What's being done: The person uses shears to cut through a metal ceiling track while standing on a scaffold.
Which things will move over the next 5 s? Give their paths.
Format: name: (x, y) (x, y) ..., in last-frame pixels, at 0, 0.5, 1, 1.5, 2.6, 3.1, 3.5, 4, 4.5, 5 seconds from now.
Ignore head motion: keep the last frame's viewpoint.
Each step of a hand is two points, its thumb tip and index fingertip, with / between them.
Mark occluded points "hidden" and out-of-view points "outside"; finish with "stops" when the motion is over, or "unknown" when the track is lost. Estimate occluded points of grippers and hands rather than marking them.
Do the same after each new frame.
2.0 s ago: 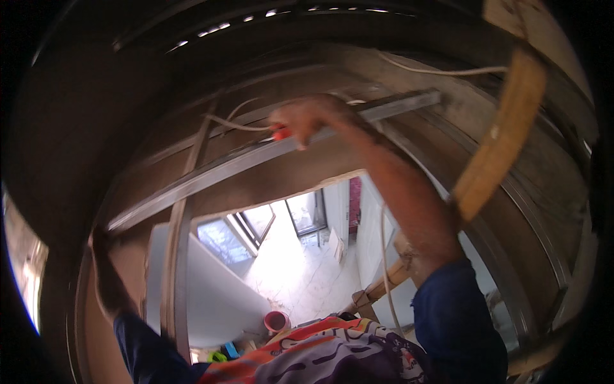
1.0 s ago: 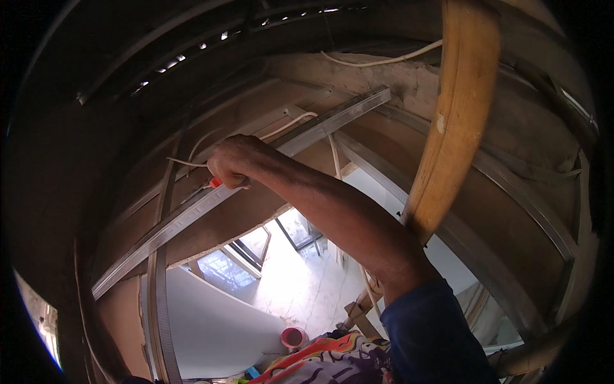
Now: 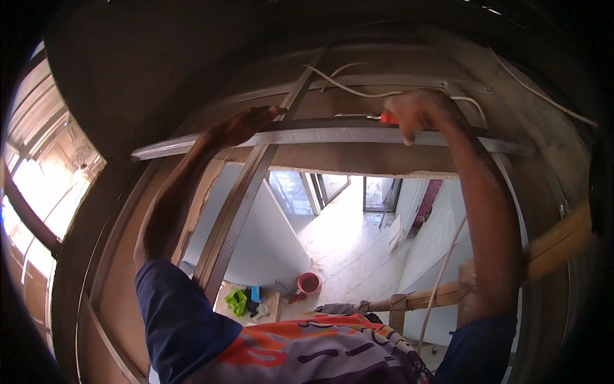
long silver metal track: (326, 132) (304, 135) (303, 136) (309, 138) (335, 134) (319, 132) (306, 129) (327, 127) (326, 91) (314, 21)
red-handled shears: (388, 117) (386, 118) (392, 119) (393, 124) (408, 119) (336, 116) (383, 102) (385, 99) (329, 48) (459, 77)
left hand: (273, 110)/(280, 115) (260, 120)/(254, 132) (264, 112)/(255, 135) (261, 114)/(250, 137) (238, 137)/(250, 129) (223, 138)/(223, 134) (215, 143)/(223, 133) (269, 147)/(272, 114) (289, 108)/(300, 81) (244, 61)/(247, 43)
right hand: (416, 146)/(403, 119) (412, 144)/(397, 116) (417, 148)/(403, 119) (416, 155)/(408, 123) (412, 141)/(394, 113) (372, 133)/(358, 124) (358, 133)/(351, 119) (355, 127)/(351, 112) (354, 73)/(356, 50) (431, 75)/(458, 65)

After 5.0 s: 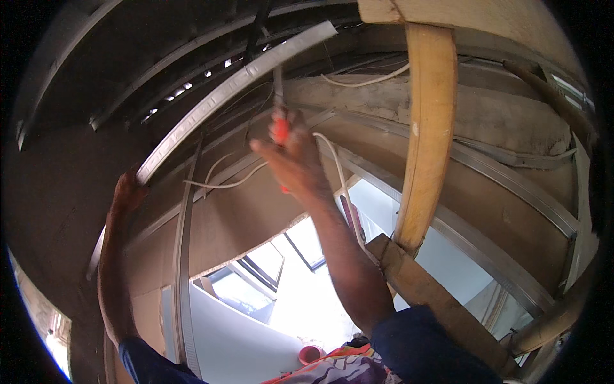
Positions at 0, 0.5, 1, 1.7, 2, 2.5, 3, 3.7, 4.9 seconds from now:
long silver metal track: (180, 132) (190, 196) (207, 212) (222, 218) (201, 225) (203, 223) (200, 227) (202, 226) (214, 207)
red-handled shears: (280, 128) (315, 192) (325, 220) (335, 228) (329, 228) (332, 225) (330, 229) (336, 232) (327, 212)
left hand: (142, 188)/(139, 171) (149, 225)/(149, 204) (156, 237)/(162, 219) (238, 211)/(234, 162) (282, 211)/(265, 188) (270, 199)/(268, 189) (266, 203)/(264, 194) (269, 203)/(267, 191) (256, 202)/(261, 190)
right hand: (256, 142)/(277, 118) (302, 206)/(313, 201) (311, 231)/(321, 229) (323, 237)/(335, 234) (316, 237)/(330, 231) (321, 230)/(332, 234) (319, 231)/(328, 238) (325, 238)/(331, 243) (316, 224)/(326, 213)

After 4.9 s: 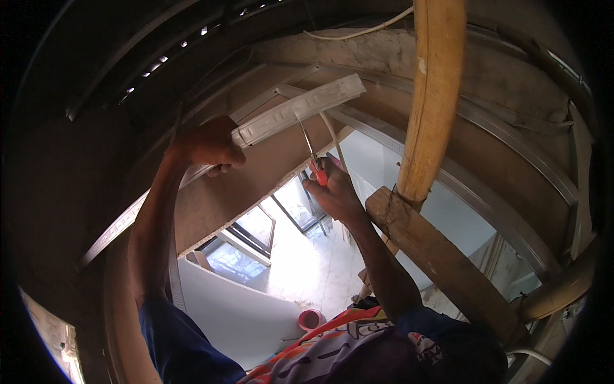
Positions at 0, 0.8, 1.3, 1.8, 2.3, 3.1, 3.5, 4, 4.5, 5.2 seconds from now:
long silver metal track: (192, 175) (194, 178) (197, 182) (196, 182) (157, 199) (180, 154) (134, 186) (114, 280) (127, 274) (130, 260)
red-handled shears: (318, 168) (319, 169) (323, 173) (325, 176) (331, 168) (353, 167) (341, 184) (331, 190) (297, 208) (263, 215)
left hand: (237, 163)/(242, 150) (240, 167)/(238, 159) (239, 168)/(237, 163) (241, 178)/(246, 163) (242, 157)/(237, 128) (308, 132)/(308, 115) (291, 140)/(290, 125) (198, 219)/(198, 203) (180, 222)/(175, 213) (176, 211)/(170, 203)
right hand: (306, 182)/(316, 170) (314, 175)/(314, 161) (314, 178)/(318, 171) (313, 177)/(319, 175) (315, 172)/(322, 165) (346, 170)/(349, 161) (335, 191)/(336, 188) (324, 206)/(324, 191) (293, 226)/(290, 209) (262, 233)/(266, 226)

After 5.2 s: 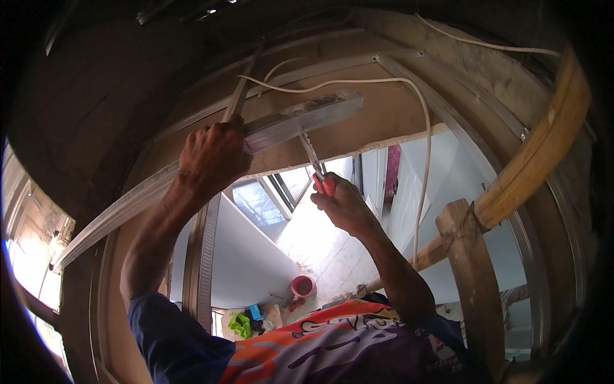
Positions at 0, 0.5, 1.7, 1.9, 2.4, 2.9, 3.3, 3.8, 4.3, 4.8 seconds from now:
long silver metal track: (163, 180) (162, 181) (164, 178) (168, 179) (156, 182) (148, 151) (151, 165) (156, 167) (150, 160) (161, 168)
red-handled shears: (322, 180) (321, 181) (334, 180) (334, 179) (334, 176) (337, 187) (315, 164) (312, 164) (313, 159) (326, 164)
left hand: (234, 144)/(231, 133) (244, 141)/(242, 134) (242, 141)/(243, 131) (250, 141)/(245, 132) (242, 135)/(245, 126) (229, 100)/(235, 77) (240, 129)/(241, 99) (241, 128)/(243, 105) (239, 120)/(244, 92) (253, 128)/(253, 110)
right hand: (315, 198)/(320, 191) (311, 189)/(315, 188) (323, 194)/(328, 191) (320, 191)/(329, 192) (319, 182)/(327, 187) (322, 200)/(332, 193) (303, 178)/(315, 170) (301, 179)/(310, 169) (308, 166)/(312, 161) (330, 186)/(335, 173)

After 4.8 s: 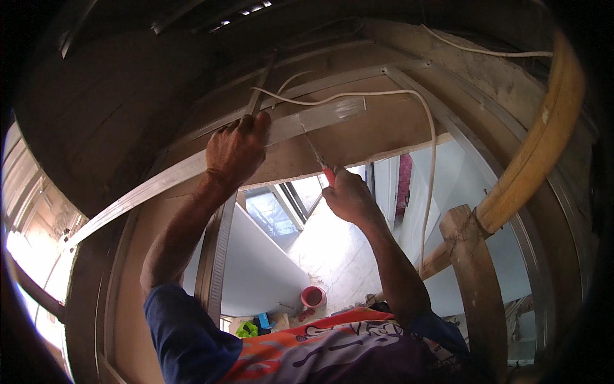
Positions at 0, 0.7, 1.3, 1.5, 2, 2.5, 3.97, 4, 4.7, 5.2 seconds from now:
long silver metal track: (178, 173) (164, 158) (169, 164) (176, 167) (178, 173) (180, 169) (178, 159) (178, 162) (182, 162) (180, 175)
red-handled shears: (326, 170) (326, 181) (333, 182) (334, 187) (327, 185) (319, 177) (314, 152) (314, 154) (318, 154) (330, 171)
left hand: (259, 139)/(258, 122) (268, 135)/(259, 101) (269, 138)/(259, 103) (262, 139)/(257, 106) (268, 145)/(266, 130) (270, 143)/(267, 128) (256, 127)/(258, 118) (256, 127)/(258, 119) (260, 131)/(262, 119) (276, 148)/(276, 126)
right hand: (330, 190)/(334, 179) (316, 197)/(326, 189) (323, 199)/(333, 191) (323, 207)/(329, 197) (319, 205)/(325, 198) (315, 193)/(321, 187) (295, 165)/(317, 161) (295, 168)/(317, 164) (301, 164)/(313, 169) (314, 184)/(322, 186)

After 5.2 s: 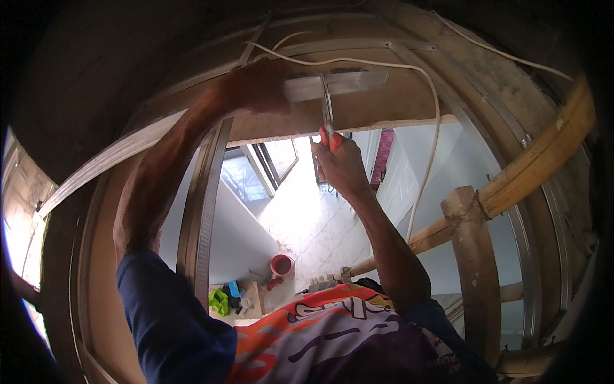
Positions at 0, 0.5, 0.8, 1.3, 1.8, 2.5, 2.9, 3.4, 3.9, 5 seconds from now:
long silver metal track: (163, 128) (166, 126) (163, 123) (133, 123) (149, 118) (141, 96) (121, 98) (163, 59) (124, 54) (170, 72)
red-handled shears: (330, 135) (334, 133) (327, 125) (340, 117) (338, 137) (330, 107) (336, 102) (332, 66) (337, 129) (315, 81)
left hand: (277, 103)/(279, 80) (272, 98)/(277, 83) (278, 96)/(281, 77) (267, 83)/(273, 63) (285, 97)/(307, 69) (275, 66)/(299, 26) (262, 54)/(290, 14) (278, 25)/outside (228, 1)/outside (263, 31)/(267, 10)
right hand: (313, 146)/(319, 150) (321, 143)/(326, 148) (308, 128)/(317, 135) (322, 114)/(328, 118) (329, 142)/(332, 117) (329, 122)/(325, 94) (337, 110)/(335, 76) (334, 98)/(341, 75) (329, 162)/(322, 134) (300, 90)/(316, 107)

